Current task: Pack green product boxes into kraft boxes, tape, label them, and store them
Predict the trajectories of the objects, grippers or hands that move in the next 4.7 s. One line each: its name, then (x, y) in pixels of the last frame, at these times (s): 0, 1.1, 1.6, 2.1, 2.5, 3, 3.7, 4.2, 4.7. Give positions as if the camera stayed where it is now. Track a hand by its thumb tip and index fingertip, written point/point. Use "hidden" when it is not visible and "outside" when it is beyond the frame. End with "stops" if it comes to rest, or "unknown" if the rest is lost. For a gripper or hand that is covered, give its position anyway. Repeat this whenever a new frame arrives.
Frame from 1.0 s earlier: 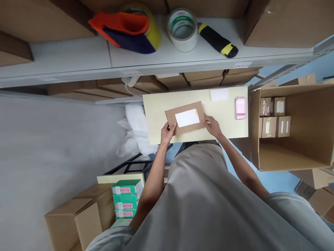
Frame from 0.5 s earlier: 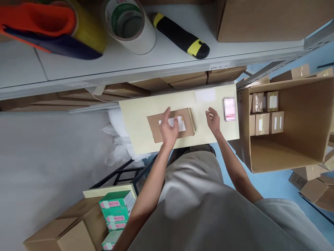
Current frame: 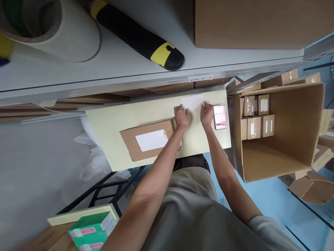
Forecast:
white label sheet with yellow mark: (193, 103) (191, 103) (174, 106) (175, 107) (175, 108) (151, 128) (144, 155) (99, 204) (72, 243)
left hand: (186, 110)/(186, 107) (186, 98)/(180, 97) unknown
right hand: (203, 105)/(202, 101) (196, 107)/(190, 104) (184, 98)/(184, 106) (182, 98)/(186, 104) (182, 98)/(187, 102) (179, 98)/(181, 109) (147, 160)/(163, 159) (88, 233)/(118, 200) (86, 245)/(106, 228)

